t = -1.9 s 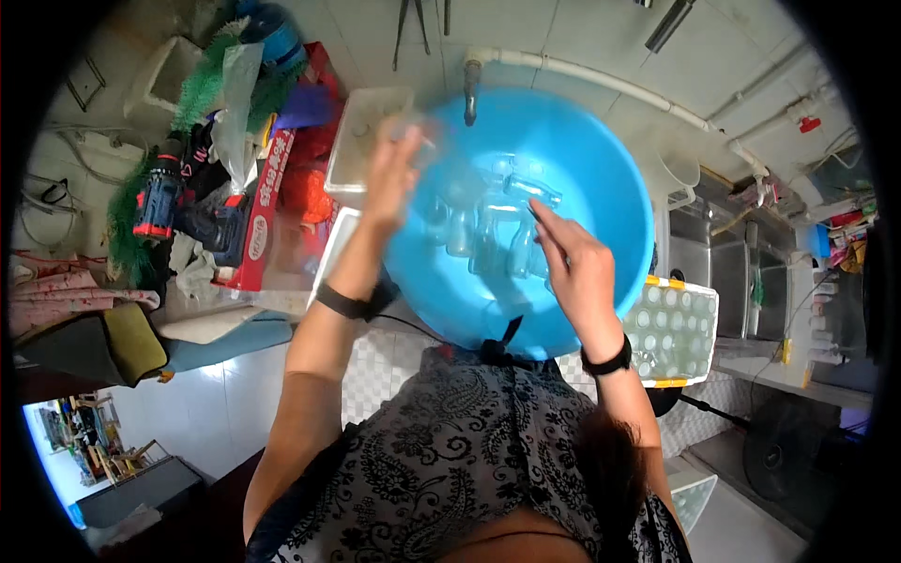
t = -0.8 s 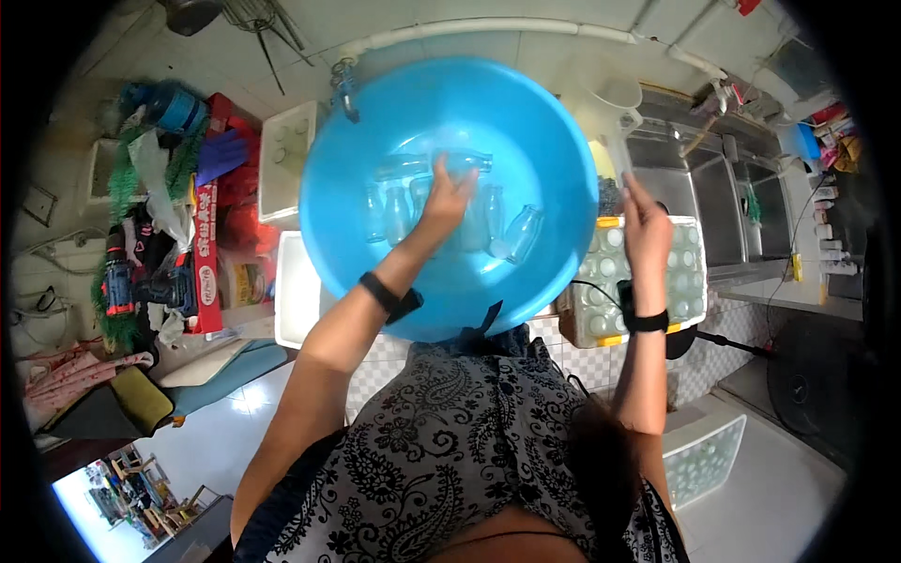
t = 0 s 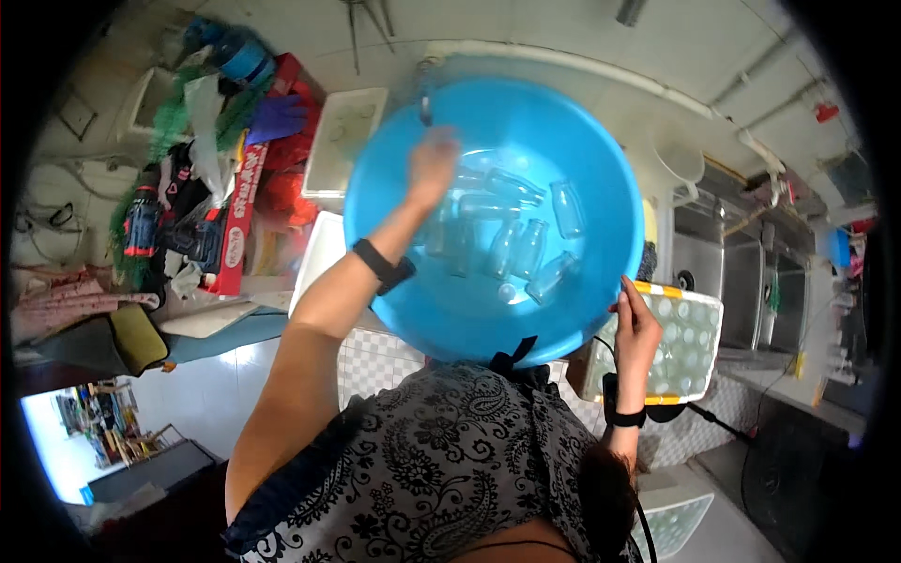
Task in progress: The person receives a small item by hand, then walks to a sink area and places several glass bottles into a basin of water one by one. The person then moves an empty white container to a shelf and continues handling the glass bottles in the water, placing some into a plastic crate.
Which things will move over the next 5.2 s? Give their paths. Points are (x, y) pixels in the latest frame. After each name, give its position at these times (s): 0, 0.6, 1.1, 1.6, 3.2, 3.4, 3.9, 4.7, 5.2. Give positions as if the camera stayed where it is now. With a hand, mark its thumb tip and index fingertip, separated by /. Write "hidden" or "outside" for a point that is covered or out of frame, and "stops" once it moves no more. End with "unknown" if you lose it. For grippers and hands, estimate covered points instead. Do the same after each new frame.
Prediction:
clear glass bottle: hidden hidden (381, 191) (505, 298) (518, 168) stops
clear glass bottle: hidden hidden hidden hidden hidden (328, 122) (447, 166) (462, 158) (462, 158)
clear glass bottle: hidden hidden hidden hidden hidden hidden (357, 123) (324, 119) (321, 119)
small metal blade: (624, 280) (568, 270) (469, 219) (595, 223) (589, 288) (587, 288) (582, 274) (569, 279) (562, 280)
left hand: (457, 142)/(453, 130) (353, 144)/(346, 139) (354, 166)/(363, 131) (525, 287)/(525, 269) (374, 119)/(371, 119) (334, 111)/(333, 109) (424, 157)/(422, 158) (344, 120)/(336, 107) (332, 122)/(313, 113)
right hand: (624, 295)/(627, 278) (571, 290)/(573, 268) (482, 249)/(474, 219) (595, 254)/(593, 221) (588, 306)/(592, 289) (587, 307)/(591, 288) (582, 294)/(584, 274) (575, 300)/(577, 282) (562, 295)/(563, 276)

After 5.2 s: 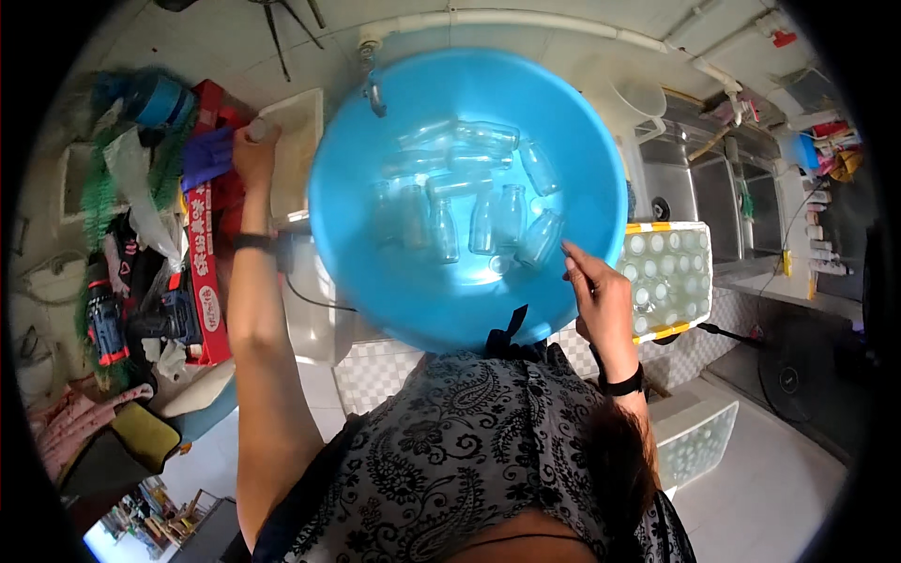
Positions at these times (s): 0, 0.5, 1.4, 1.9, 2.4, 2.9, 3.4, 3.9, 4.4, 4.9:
clear glass bottle: (259, 135) (422, 255) (450, 222) hidden hidden hidden hidden hidden hidden hidden
stained white foam box: (290, 152) (290, 152) (290, 152) (290, 152) (290, 152) (290, 152) (290, 152) (286, 193) (289, 254) (290, 263)
clean white foam box: (310, 296) (310, 296) (310, 296) (310, 296) (310, 296) (310, 296) (310, 296) (319, 327) (346, 374) (351, 379)
small metal blade: (566, 246) (479, 204) (592, 207) (605, 260) (582, 264) (531, 269) (446, 309) (449, 325) (476, 343) (479, 333)
left hand: (271, 136)/(248, 132) (415, 216)/(416, 196) (472, 206)/(456, 210) (467, 256)/(466, 201) (463, 242)/(467, 207) (293, 300)/(262, 275) (289, 227)/(291, 201) (295, 262)/(293, 240) (304, 312)/(298, 296) (305, 322)/(299, 306)
right hand: (570, 262)/(566, 242) (499, 233)/(482, 206) (600, 223)/(596, 205) (610, 277)/(607, 258) (590, 279)/(584, 260) (537, 283)/(532, 266) (454, 322)/(450, 303) (458, 340)/(453, 323) (484, 352)/(477, 335) (487, 347)/(465, 319)

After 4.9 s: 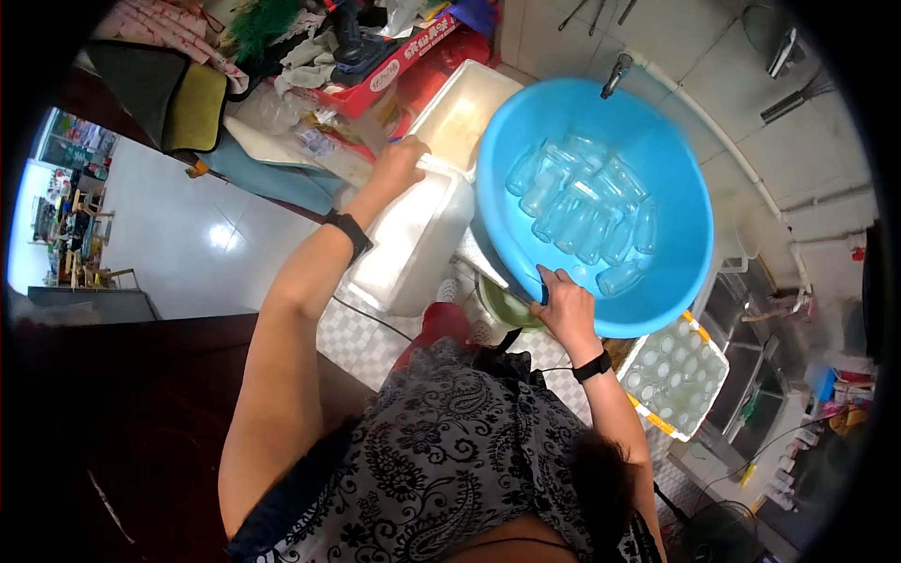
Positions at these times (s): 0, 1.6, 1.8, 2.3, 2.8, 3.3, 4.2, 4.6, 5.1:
stained white foam box: (463, 118) (150, 222) (175, 192) (147, 194) (143, 185) (150, 208) (113, 216) (74, 276) (107, 350)
clean white foam box: (414, 236) (175, 301) (175, 280) (178, 268) (148, 272) (142, 238) (100, 247) (64, 311) (105, 405)
small metal blade: (543, 289) (195, 195) (196, 168) (175, 175) (165, 171) hidden hidden hidden hidden
left hand: (418, 170)/(427, 154) (160, 278)/(154, 263) (154, 275)/(151, 269) (188, 281)/(196, 287) (161, 281)/(169, 287) (160, 229)/(165, 235) (100, 237)/(93, 258) (97, 245)/(96, 255) (148, 228)/(151, 235)
right hand: (539, 305)/(544, 268) (189, 213)/(202, 204) (191, 179)/(203, 169) (170, 184)/(179, 182) (164, 176)/(167, 169) (174, 207)/(168, 203) (118, 220)/(113, 226) (76, 278)/(73, 283) (101, 371)/(102, 376)

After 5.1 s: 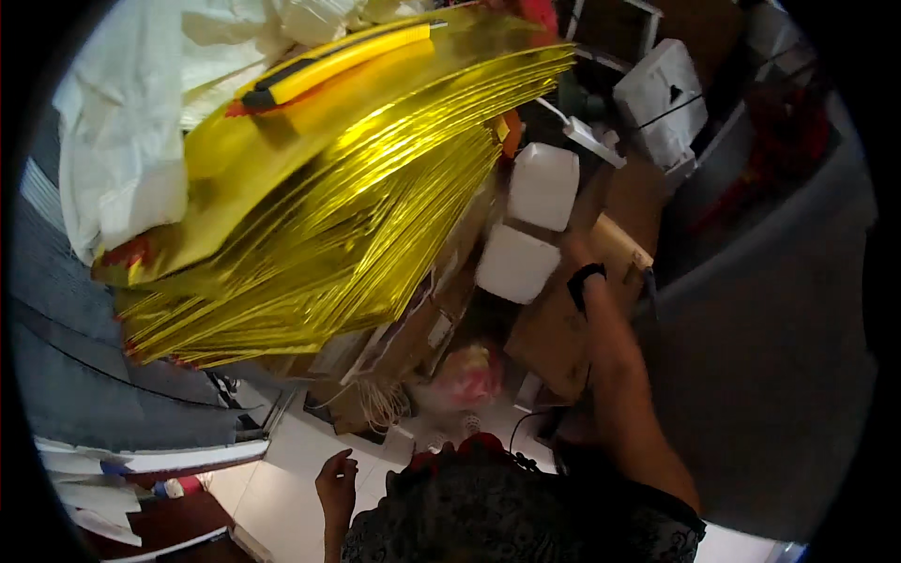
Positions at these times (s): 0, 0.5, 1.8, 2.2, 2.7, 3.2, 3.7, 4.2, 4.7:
stained white foam box: (517, 263) (497, 224) hidden hidden hidden hidden hidden hidden hidden
clean white foam box: (543, 186) (512, 175) hidden hidden hidden hidden hidden hidden hidden
small metal blade: hidden hidden hidden outside outside hidden (47, 418) (39, 363) (30, 355)
left hand: (352, 463)/(350, 452) (379, 462)/(377, 453) (237, 530)/(240, 526) outside outside unknown
right hand: (553, 229)/(560, 223) (533, 210)/(535, 211) outside outside outside unknown

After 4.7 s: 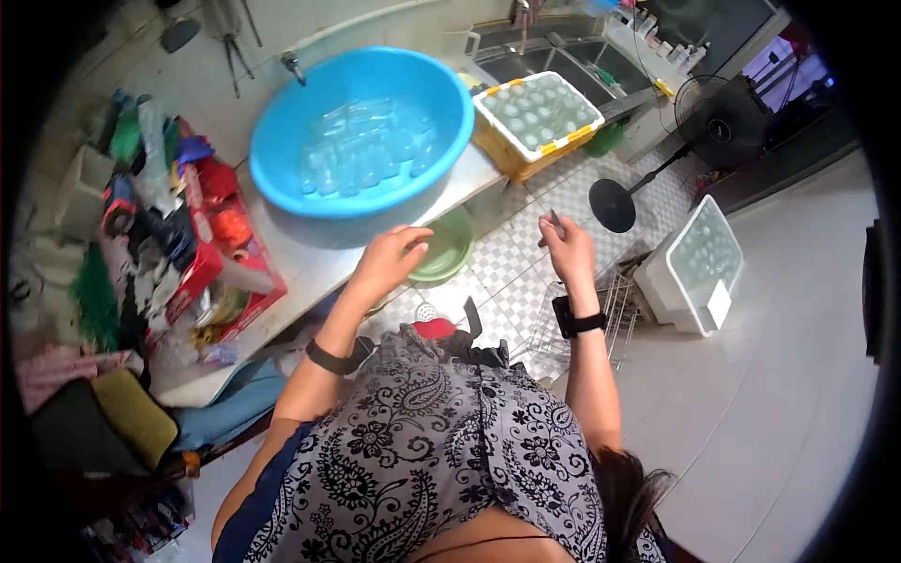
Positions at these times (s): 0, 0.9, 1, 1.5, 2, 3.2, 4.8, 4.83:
clear glass bottle: hidden (535, 122) (530, 102) (450, 110) (423, 155) (297, 273) stops
clear glass bottle: hidden hidden hidden hidden hidden (548, 141) (421, 132) (419, 135)
small metal blade: (556, 222) (532, 113) (531, 84) (449, 71) (473, 40) (550, 137) (419, 85) (417, 87)
left hand: (425, 247)/(429, 234) (517, 128)/(506, 107) (528, 121)/(510, 87) (463, 95)/(430, 91) (431, 128)/(400, 133) (293, 252)/(267, 263) (423, 118)/(395, 114) (422, 120)/(394, 117)
right hand: (543, 220)/(545, 220) (538, 128)/(534, 112) (538, 100)/(531, 82) (475, 90)/(451, 69) (481, 55)/(471, 41) (546, 144)/(550, 133) (448, 100)/(424, 85) (447, 103)/(422, 87)

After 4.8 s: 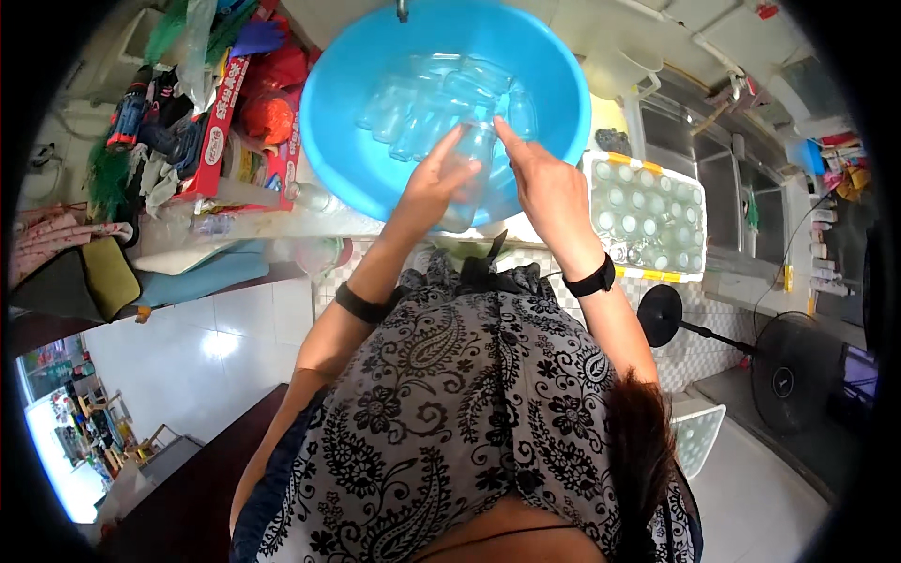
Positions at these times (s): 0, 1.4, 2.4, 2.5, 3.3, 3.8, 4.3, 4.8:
clear glass bottle: (466, 176) (286, 216) (396, 68) (406, 66) (415, 53) (398, 80) (328, 83) (240, 163)
small metal blade: (497, 121) (571, 167) outside outside outside (455, 3) (643, 100) (673, 154)
left hand: (474, 165)/(461, 130) (284, 186)/(298, 194) (412, 75)/(384, 55) (422, 71)/(395, 51) (433, 56)/(407, 37) (404, 68)/(392, 59) (339, 78)/(320, 72) (261, 163)/(250, 161)
right hand: (521, 164)/(502, 126) (573, 180)/(571, 161) outside outside outside (439, 9)/(452, 23) (614, 95)/(605, 108) (642, 157)/(627, 165)

